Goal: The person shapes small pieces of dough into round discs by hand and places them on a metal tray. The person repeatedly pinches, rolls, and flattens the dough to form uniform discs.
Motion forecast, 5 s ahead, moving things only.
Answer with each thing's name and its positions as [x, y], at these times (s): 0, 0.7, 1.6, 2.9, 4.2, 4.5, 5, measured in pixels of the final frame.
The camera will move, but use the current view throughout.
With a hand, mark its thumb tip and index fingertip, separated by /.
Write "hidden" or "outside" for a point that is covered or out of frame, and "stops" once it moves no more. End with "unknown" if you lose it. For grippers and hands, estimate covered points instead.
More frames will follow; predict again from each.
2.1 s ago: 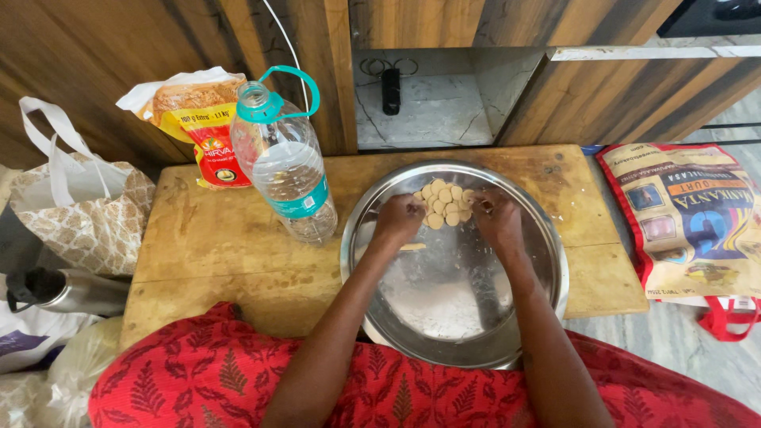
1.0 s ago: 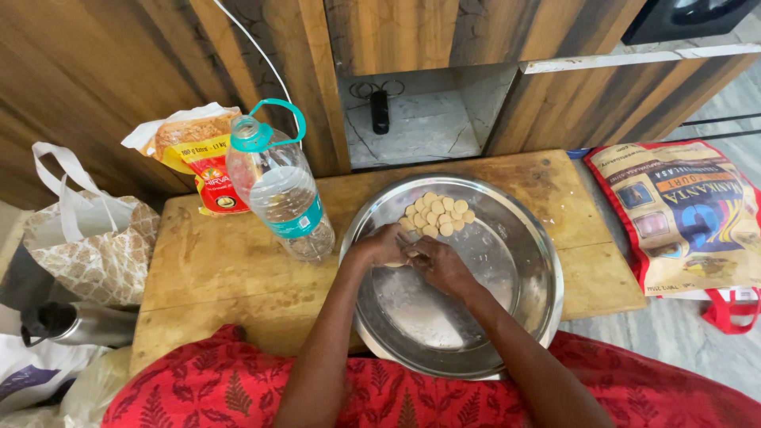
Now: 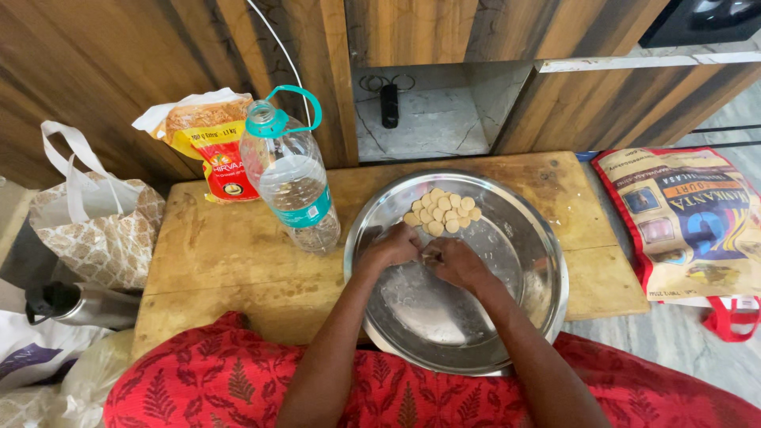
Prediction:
small dough piece: [430, 258] [434, 234] hidden hidden hidden hidden [422, 249]
left hand: [418, 260]/[418, 254] [423, 203]/[435, 209] [436, 214]/[459, 206] [417, 203]/[436, 179] [432, 227]/[448, 204] [411, 214]/[456, 207] [392, 201]/[448, 195]
right hand: [430, 263]/[426, 258] [437, 239]/[432, 226] [433, 231]/[437, 192] [446, 244]/[441, 197] [450, 256]/[448, 194] [466, 221]/[454, 188] [437, 253]/[419, 237]

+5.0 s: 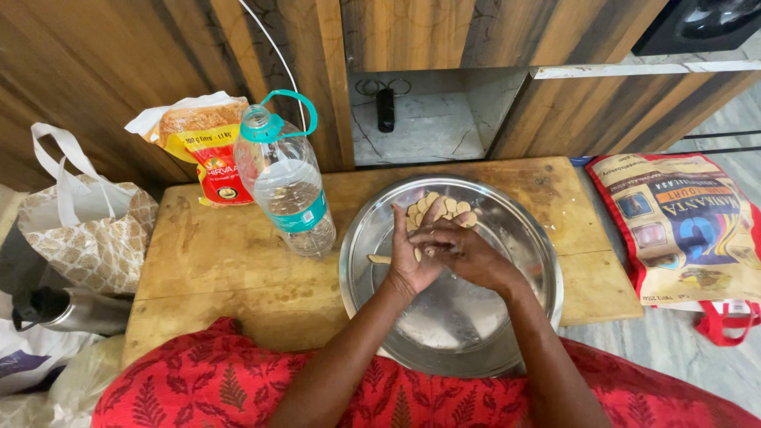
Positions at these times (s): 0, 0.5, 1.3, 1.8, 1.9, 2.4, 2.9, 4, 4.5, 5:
small dough piece: [417, 253] [419, 258] [417, 254] [415, 258] [416, 259] [430, 229] [448, 217] stops
left hand: [387, 205]/[443, 199] [381, 205]/[435, 196] [374, 204]/[424, 197] [376, 205]/[427, 195] [376, 205]/[428, 197] [406, 192]/[432, 198] [446, 220]/[447, 214] [440, 214]/[443, 207] [443, 222]/[444, 223] [446, 220]/[447, 220]
right hand: [432, 257]/[415, 242] [422, 264]/[418, 250] [422, 261]/[411, 239] [419, 266]/[411, 252] [419, 266]/[412, 254] [434, 233]/[428, 223] [453, 218]/[449, 215] [454, 217]/[451, 209] [450, 218]/[446, 214] [453, 220]/[452, 208]

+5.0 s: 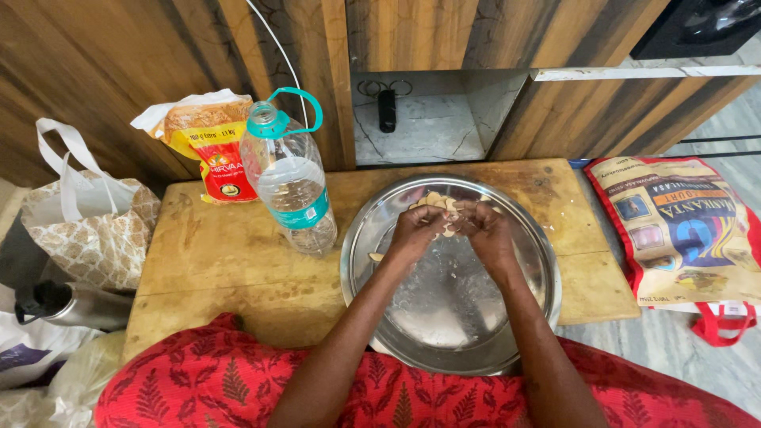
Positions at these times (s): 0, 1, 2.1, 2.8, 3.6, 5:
right hand: [455, 217]/[454, 205] [447, 226]/[449, 199] [448, 224]/[448, 204] [443, 222]/[446, 204] [445, 225]/[443, 218] [447, 224]/[449, 203]

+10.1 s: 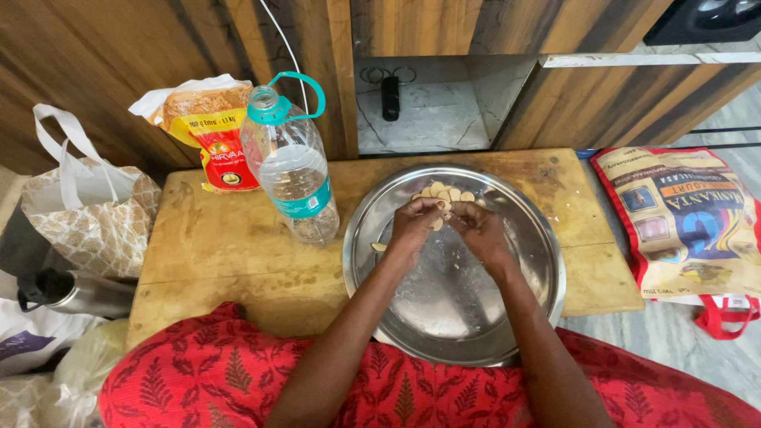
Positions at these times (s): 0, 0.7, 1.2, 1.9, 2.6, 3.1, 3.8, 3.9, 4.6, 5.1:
small dough piece: [446, 210] [447, 212] [446, 210] [448, 211] [446, 210] [450, 210] [468, 200] [471, 203] [457, 195] [461, 203]
left hand: [442, 208]/[442, 205] [444, 211]/[445, 210] [443, 206]/[444, 205] [443, 210]/[445, 206] [441, 206]/[442, 204] [447, 212]/[449, 208] [428, 200]/[431, 197] [423, 200]/[426, 198] [428, 206]/[431, 205] [422, 201]/[424, 200]
right hand: [448, 219]/[447, 209] [449, 220]/[450, 211] [450, 219]/[445, 213] [450, 217]/[448, 208] [448, 217]/[449, 203] [450, 220]/[456, 194] [466, 211]/[469, 193] [474, 206]/[477, 194] [461, 196]/[460, 187] [467, 203]/[465, 192]

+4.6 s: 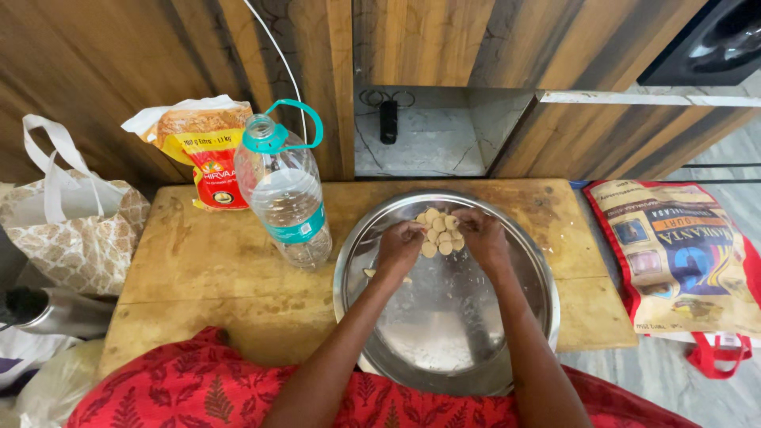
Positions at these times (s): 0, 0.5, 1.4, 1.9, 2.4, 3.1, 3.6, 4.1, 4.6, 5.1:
thin dough strip: [371, 273] [371, 273] [393, 286] [404, 284] [402, 284] [405, 285] [403, 289] [400, 286] [371, 281] [371, 281]
small dough piece: hidden hidden hidden hidden hidden hidden [414, 285] [422, 276] [415, 263] [412, 261]
left hand: [424, 232]/[427, 230] [419, 227]/[421, 226] [398, 253]/[394, 257] [400, 274]/[398, 270] [395, 274]/[397, 267] [393, 276]/[394, 267] [394, 276]/[393, 266] [402, 267]/[411, 254] [409, 213]/[440, 224] [408, 213]/[441, 213]
right hand: [458, 223]/[456, 214] [463, 230]/[461, 219] [409, 285]/[404, 269] [412, 280]/[404, 271] [409, 287]/[400, 273] [409, 291]/[405, 278] [413, 292]/[411, 283] [425, 277]/[420, 271] [420, 266]/[414, 253] [442, 236]/[441, 219]

